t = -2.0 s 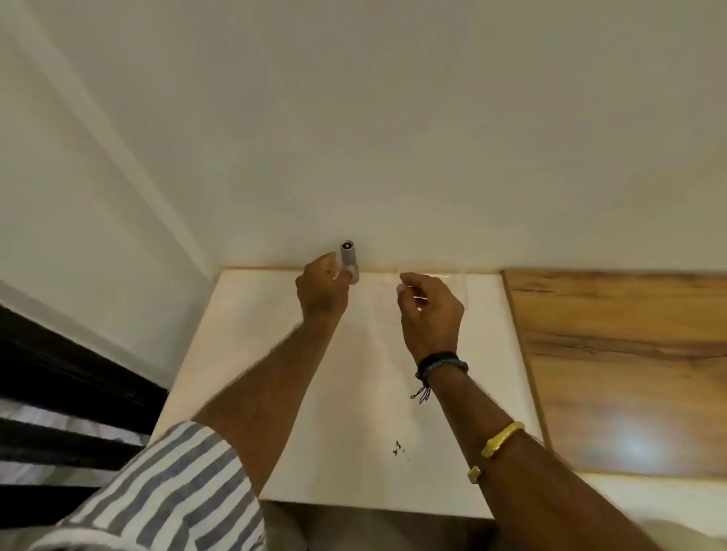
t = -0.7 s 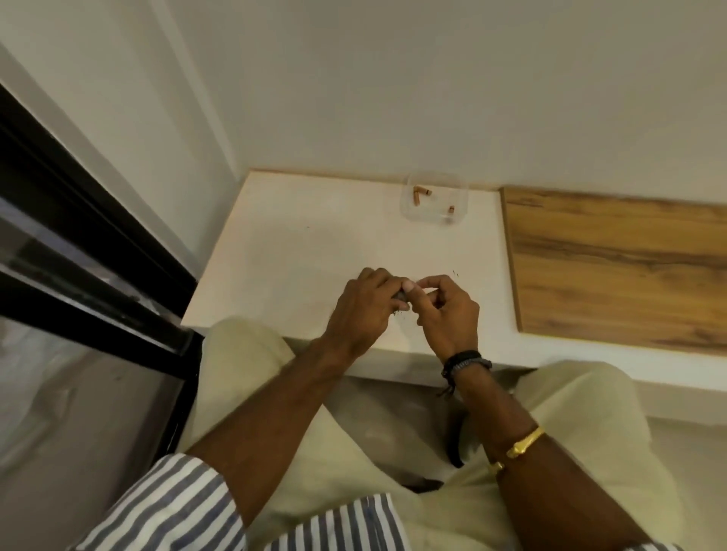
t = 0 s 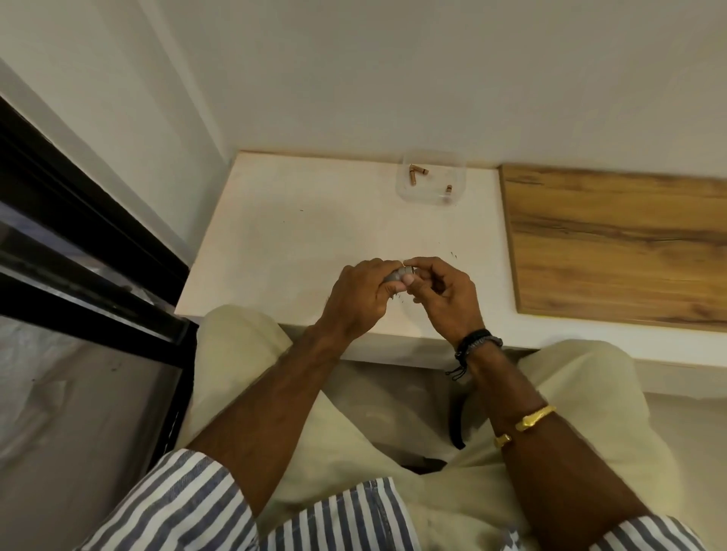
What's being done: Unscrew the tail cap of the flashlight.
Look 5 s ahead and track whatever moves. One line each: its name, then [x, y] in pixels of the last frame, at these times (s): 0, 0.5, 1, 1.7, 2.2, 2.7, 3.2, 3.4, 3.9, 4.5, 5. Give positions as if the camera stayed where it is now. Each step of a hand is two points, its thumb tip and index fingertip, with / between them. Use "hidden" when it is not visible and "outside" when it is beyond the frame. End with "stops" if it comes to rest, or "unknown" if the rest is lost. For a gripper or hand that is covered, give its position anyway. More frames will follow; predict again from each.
gray flashlight tail cap: [408, 272] [407, 277] [412, 284] [415, 284] [415, 283] [415, 283] [415, 283] [416, 287] [422, 275] [444, 275] [444, 275]
left hand: [401, 279]/[397, 269] [401, 283]/[397, 270] [404, 289]/[400, 272] [396, 294]/[399, 276] [393, 293]/[397, 275] [392, 294]/[397, 275] [391, 295]/[397, 276] [392, 297]/[399, 279] [388, 289]/[393, 271] [388, 279]/[390, 259] [384, 288]/[399, 266]
right hand: [409, 272]/[407, 265] [408, 273]/[413, 262] [413, 272]/[412, 271] [418, 276]/[418, 277] [414, 288]/[413, 274] [411, 291]/[412, 265] [409, 284]/[414, 263] [418, 279]/[415, 282] [421, 282]/[421, 261] [439, 276]/[446, 280] [425, 274]/[417, 268]

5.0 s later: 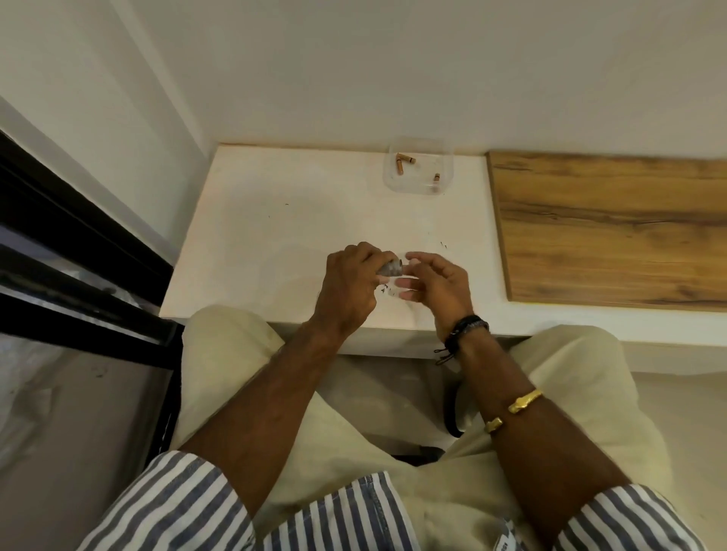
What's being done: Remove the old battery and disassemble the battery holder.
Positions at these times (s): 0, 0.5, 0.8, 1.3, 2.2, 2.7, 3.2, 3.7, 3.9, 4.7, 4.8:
gray flashlight body: [390, 268] [393, 265] [373, 246] [347, 244] stops
black battery holder: hidden [400, 274] [405, 257] [411, 255] [388, 261] [393, 273] [397, 279] [394, 272] [393, 271] [403, 274] [404, 274]
copper-colored battery: hidden hidden [407, 256] [413, 255] [391, 259] hidden hidden hidden hidden hidden hidden
left hand: [374, 281]/[389, 258] [375, 258]/[393, 254] [361, 254]/[373, 236] [347, 248]/[345, 231] [388, 256]/[386, 238] [389, 274]/[395, 251] [391, 280]/[403, 262] [392, 275]/[394, 255] [394, 271]/[391, 253] [401, 269]/[401, 257] [401, 271]/[401, 257]
right hand: [415, 265]/[407, 259] [406, 281]/[398, 268] [419, 269]/[417, 259] [420, 269]/[422, 262] [401, 272]/[397, 265] [401, 269]/[395, 269] [400, 279]/[399, 277] [404, 273]/[403, 270] [397, 270]/[399, 269] [416, 262]/[412, 265] [416, 262]/[412, 265]

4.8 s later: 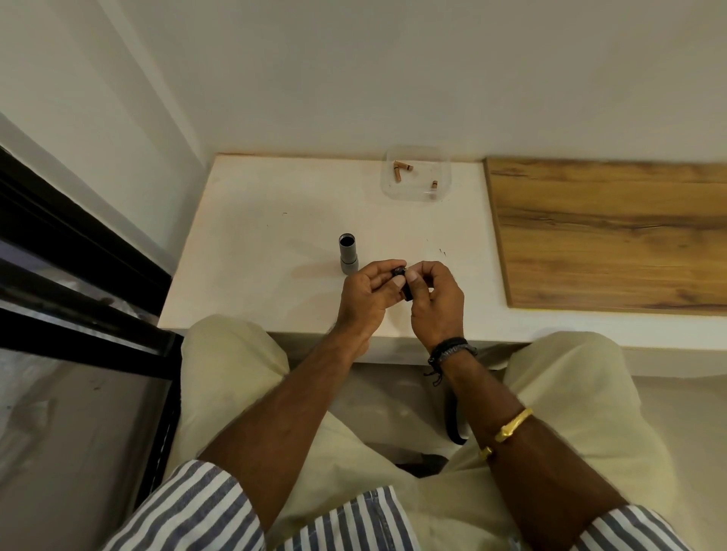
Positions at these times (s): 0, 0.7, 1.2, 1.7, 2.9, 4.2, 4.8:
black battery holder: [403, 283] [397, 282] [389, 284] [398, 284] [404, 288] [392, 283] [397, 285]
orange and silver battery: hidden hidden hidden [401, 282] hidden [452, 267] [445, 270]
left hand: [400, 279]/[400, 265] [392, 275]/[397, 263] [393, 278]/[390, 267] [395, 283]/[400, 270] [404, 298]/[403, 278] [395, 285]/[395, 269] [393, 284]/[395, 268]
right hand: [415, 271]/[411, 273] [430, 257]/[424, 259] [452, 266]/[448, 259] [447, 269]/[450, 262] [409, 292]/[403, 281] [455, 269]/[454, 261] [449, 265]/[452, 262]

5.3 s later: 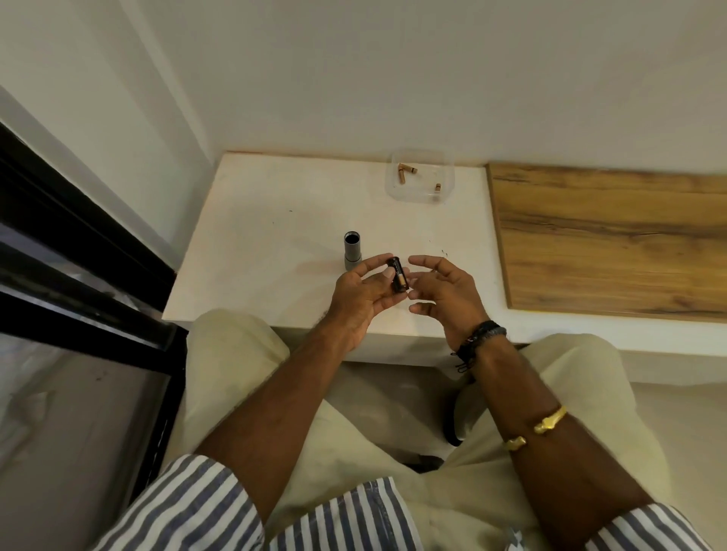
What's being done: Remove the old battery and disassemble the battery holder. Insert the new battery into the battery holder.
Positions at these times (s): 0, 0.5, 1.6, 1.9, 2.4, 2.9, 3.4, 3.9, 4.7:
black battery holder: [398, 275] [403, 275] [408, 288] [406, 284] [407, 284] [399, 277] [405, 283] [402, 256] [355, 183]
black and copper battery: [400, 276] [404, 274] hidden hidden hidden [458, 269] [453, 272] stops
left hand: [391, 269]/[393, 261] [386, 266]/[396, 270] [407, 292]/[408, 271] [404, 283]/[405, 266] [402, 278]/[398, 263] [388, 271]/[396, 265] [401, 281]/[404, 267] [397, 253]/[399, 240] [350, 180]/[351, 173]
right hand: [412, 282]/[408, 262] [409, 284]/[409, 275] [411, 285]/[413, 286] [414, 283]/[414, 284] [417, 268]/[414, 271] [461, 273]/[457, 266] [458, 271]/[457, 264] [454, 252]/[454, 247] [405, 168]/[406, 169]

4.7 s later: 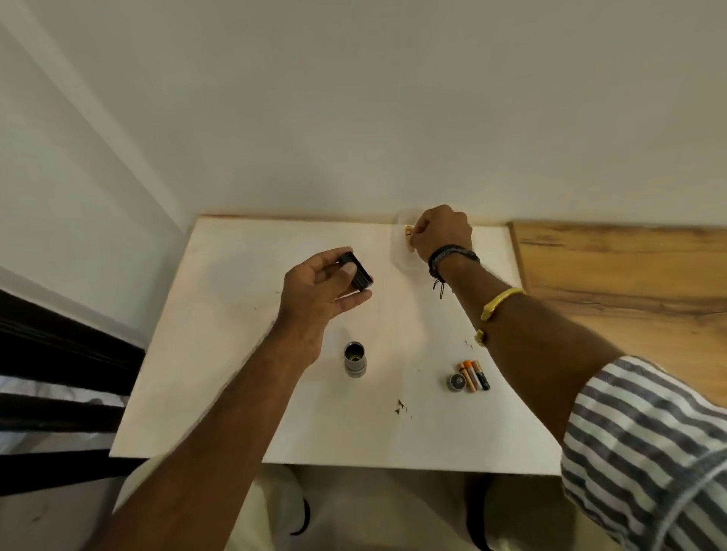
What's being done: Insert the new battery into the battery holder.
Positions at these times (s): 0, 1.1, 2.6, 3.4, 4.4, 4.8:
black battery holder: [356, 272] [398, 399] [360, 275] [363, 300] [400, 400] [402, 394]
copper battery with dark band: [410, 239] [424, 409] [356, 281] hidden hidden hidden
copper battery with dark band: [423, 247] [423, 247] [418, 232] [425, 236] [404, 396] [407, 392]
left hand: [348, 270]/[349, 258] [390, 392]/[393, 362] [345, 272]/[352, 258] [351, 292]/[363, 272] [395, 393]/[400, 368] [400, 385]/[403, 360]
right hand: [414, 234]/[415, 234] [427, 395]/[430, 371] [436, 233]/[427, 226] [437, 247]/[436, 241] [412, 419]/[414, 407] [413, 410]/[417, 398]

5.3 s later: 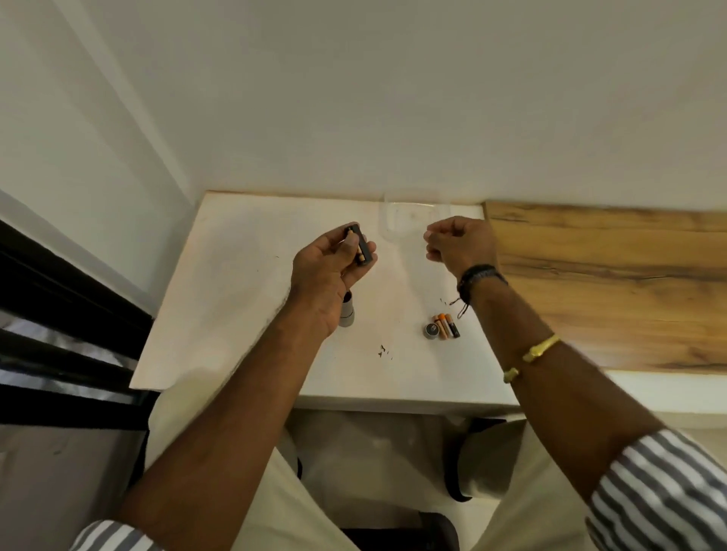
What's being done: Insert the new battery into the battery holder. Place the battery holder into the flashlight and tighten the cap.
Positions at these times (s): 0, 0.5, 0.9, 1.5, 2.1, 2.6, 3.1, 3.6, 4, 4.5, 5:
gray flashlight body: [346, 310] [346, 310] [346, 310] [346, 310] [346, 310] [346, 310] [346, 310] [346, 310] [344, 310] [344, 305] [374, 319]
black battery holder: [359, 244] [357, 242] [359, 246] [378, 325] [385, 339] [383, 342] [393, 347] [394, 347] [401, 334] [403, 336] [420, 332]
copper battery with dark band: [429, 228] [426, 218] [424, 212] [420, 295] [393, 350] [386, 345] [395, 350] [397, 342] [398, 336] [400, 338] [419, 334]
left hand: [353, 242]/[356, 235] [346, 239]/[357, 231] [347, 243]/[360, 235] [371, 317]/[378, 302] [379, 332]/[384, 316] [380, 331]/[388, 319] [390, 340]/[388, 314] [391, 335]/[382, 313] [339, 307]/[331, 302] [347, 303]/[334, 289] [380, 330]/[373, 309]
right hand: [429, 236]/[430, 234] [435, 223]/[441, 216] [431, 220]/[428, 213] [426, 291]/[430, 283] [401, 345]/[401, 336] [393, 352]/[392, 338] [397, 349]/[399, 328] [393, 345]/[395, 327] [407, 334]/[413, 321] [409, 336]/[416, 323] [425, 332]/[435, 320]

